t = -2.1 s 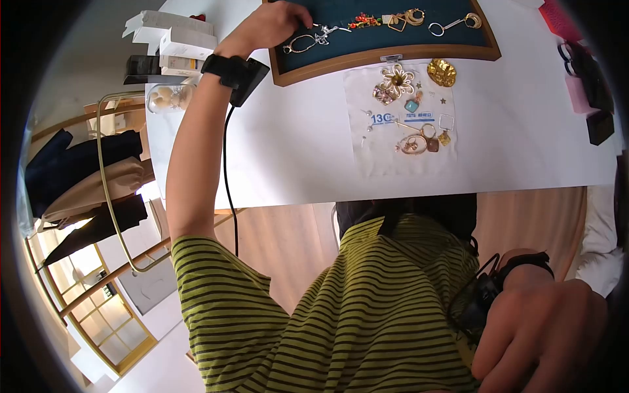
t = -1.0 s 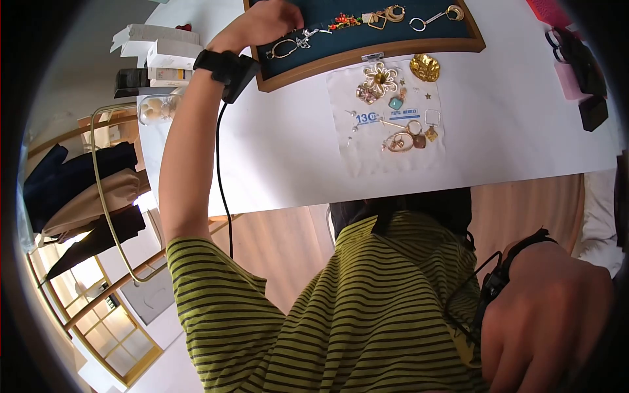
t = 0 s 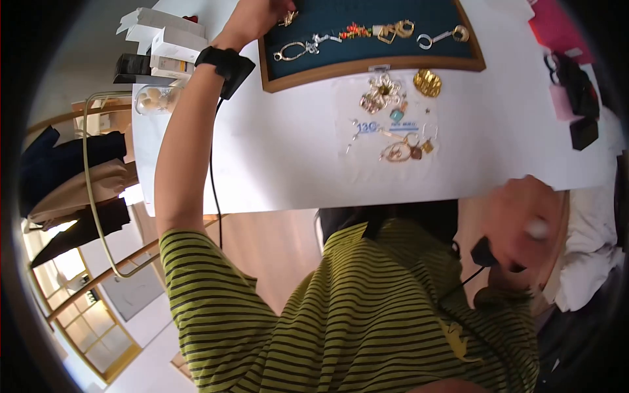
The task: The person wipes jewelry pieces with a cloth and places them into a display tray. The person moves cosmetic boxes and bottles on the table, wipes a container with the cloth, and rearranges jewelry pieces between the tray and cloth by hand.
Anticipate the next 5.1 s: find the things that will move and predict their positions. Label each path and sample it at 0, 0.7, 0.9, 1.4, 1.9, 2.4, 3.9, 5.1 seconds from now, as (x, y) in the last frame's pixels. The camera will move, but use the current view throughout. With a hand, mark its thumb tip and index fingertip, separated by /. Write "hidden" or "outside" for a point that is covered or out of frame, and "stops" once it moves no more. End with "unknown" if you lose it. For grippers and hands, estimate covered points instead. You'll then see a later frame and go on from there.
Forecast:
gold cluster earring: (288, 18) (280, 19) (278, 19) (275, 22) stops
pearl stud earring: (355, 122) (355, 122) (355, 122) (355, 122) (355, 122) (355, 122) hidden (303, 36)
left hand: (278, 17)/(288, 10) (277, 15)/(283, 8) (270, 20)/(276, 17) (275, 22)/(278, 16) (272, 30)/(276, 19) (274, 29)/(280, 14) (352, 104)/(365, 88) (296, 38)/(297, 32)
right hand: (497, 254)/(499, 240) (482, 161)/(482, 160) stops

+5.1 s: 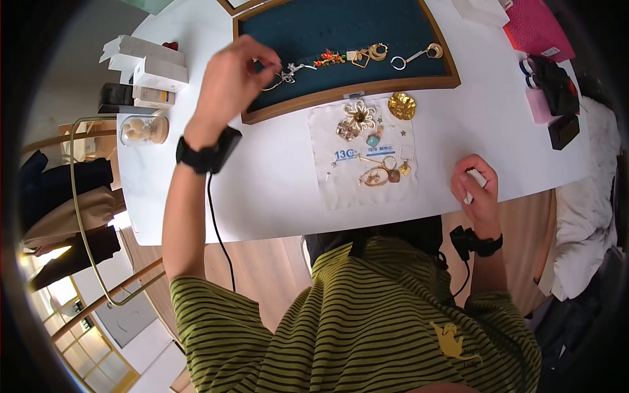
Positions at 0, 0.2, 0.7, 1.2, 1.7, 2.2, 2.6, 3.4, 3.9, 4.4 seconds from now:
pearl stud earring: (278, 68) (269, 48) stops
pearl stud earring: (333, 164) (333, 164) (333, 164) (333, 164) (333, 164) (333, 164) (333, 164) (333, 164) (350, 153) (363, 138)
left hand: (271, 70)/(272, 64) (266, 51)/(266, 44) (264, 53)/(264, 46) (265, 54)/(264, 47) (262, 52)/(262, 46) (262, 57)/(262, 47) (257, 63)/(258, 47) (328, 172)/(329, 161) (341, 163)/(339, 154) (352, 145)/(358, 143)
right hand: (460, 176)/(459, 174) (462, 176)/(460, 174) (462, 175)/(461, 174) (461, 174)/(461, 173) (462, 175)/(461, 174) (462, 174)/(461, 173) (462, 174)/(460, 173) (461, 177)/(459, 175) (446, 171)/(447, 165) (362, 149)/(356, 133)

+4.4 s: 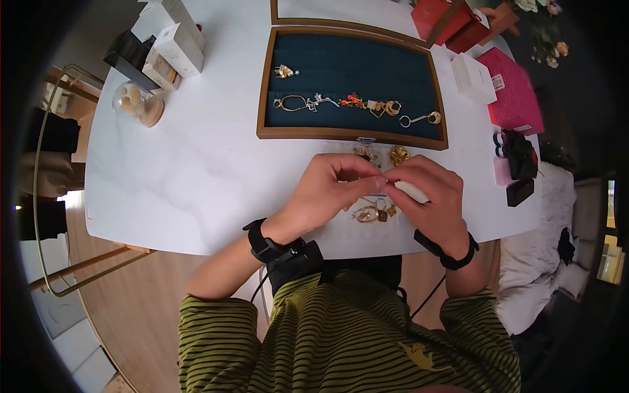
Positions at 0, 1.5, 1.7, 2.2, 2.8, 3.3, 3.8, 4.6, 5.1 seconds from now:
pearl stud earring: (384, 179) (310, 70) stops
left hand: (379, 183)/(380, 182) (320, 153)/(289, 165) (320, 155)/(291, 164) (320, 153)/(292, 162) (322, 159)/(296, 167) (336, 208)/(329, 195) (340, 200)/(343, 188) (354, 195)/(358, 191) (363, 185)/(366, 181)
right hand: (386, 187)/(389, 174) (311, 73)/(310, 71) (312, 72)/(312, 70) (312, 74)/(312, 69) (398, 84)/(395, 84) (461, 149)/(454, 160) (463, 150)/(451, 160) (460, 149)/(449, 157) (455, 150)/(446, 156)

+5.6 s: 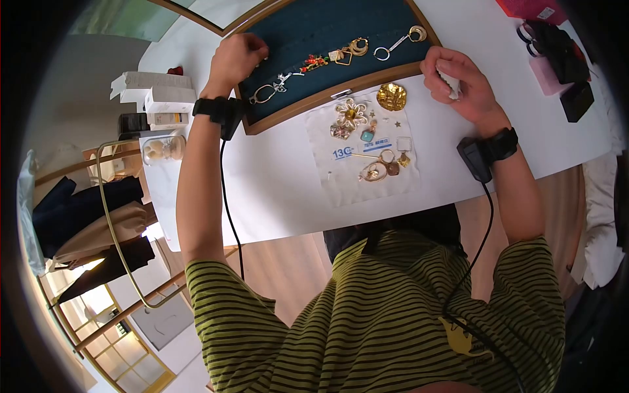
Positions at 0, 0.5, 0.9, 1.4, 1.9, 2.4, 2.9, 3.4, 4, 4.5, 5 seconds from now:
small silver stud earring: (267, 55) (272, 50) (276, 46) (279, 47) stops
left hand: (262, 51)/(262, 50) (264, 46)/(262, 45) (271, 44)/(270, 45) (275, 47)/(274, 48) (279, 50)/(274, 46) (272, 48)/(270, 46) (270, 49)/(273, 42) (272, 51)/(274, 48) (269, 52)/(269, 47) (273, 51)/(275, 45) (275, 50)/(272, 45)

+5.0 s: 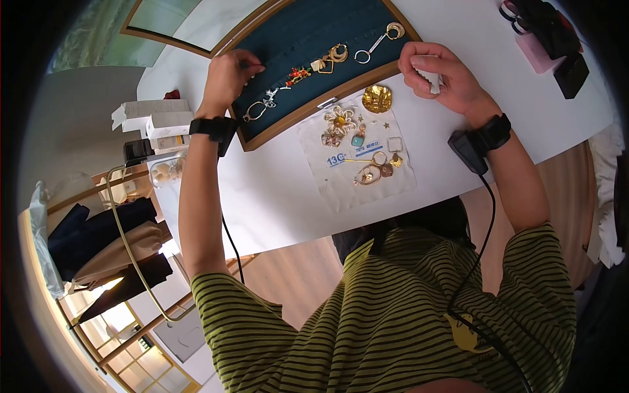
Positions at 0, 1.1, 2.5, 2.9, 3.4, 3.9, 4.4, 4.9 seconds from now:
left hand: (260, 68)/(256, 62) (257, 70)/(250, 65) (250, 71)/(252, 69) (246, 69)/(249, 65) (222, 107)/(222, 100) (417, 273)/(401, 263) (447, 264)/(433, 250) (448, 256)/(440, 243)
right hand: (413, 60)/(406, 73) (414, 60)/(407, 73) (413, 60)/(406, 73) (413, 59)/(407, 74) (414, 60)/(408, 72) (392, 73)/(386, 84) (362, 150)/(351, 139) (359, 147)/(349, 135)

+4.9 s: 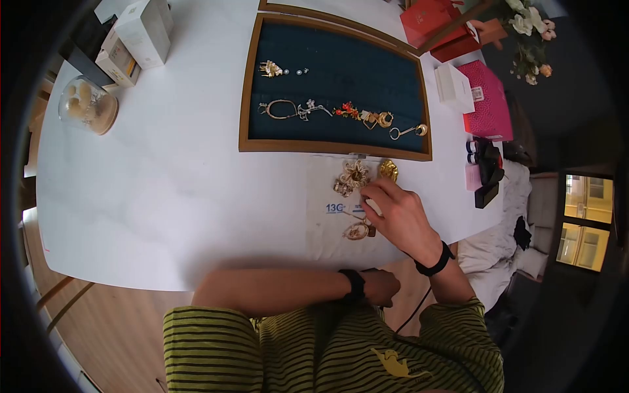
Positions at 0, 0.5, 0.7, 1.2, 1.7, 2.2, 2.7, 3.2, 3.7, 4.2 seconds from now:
turquoise stone earring: (365, 196) (373, 91) (351, 80) (345, 79) stops
pink jeweled ring: (343, 187) (343, 187) (343, 187) (343, 187) (343, 187) (343, 187) (343, 187) (341, 192) (369, 79) (360, 78)
left hand: (388, 305)/(376, 296) (373, 295)/(368, 291) (374, 292)/(369, 290) (373, 295)/(369, 293) (374, 296)/(371, 293) (363, 298)/(364, 292) (370, 294)/(368, 292) (369, 296)/(366, 292) (372, 294)/(367, 292) (404, 305)/(400, 293)
right hand: (368, 206)/(366, 194) (376, 99)/(378, 87) (354, 85)/(354, 76) (346, 86)/(347, 73) (384, 99)/(386, 79) (352, 204)/(351, 184) (338, 202)/(345, 184) (350, 200)/(352, 186) (375, 86)/(380, 73) (365, 85)/(367, 71)

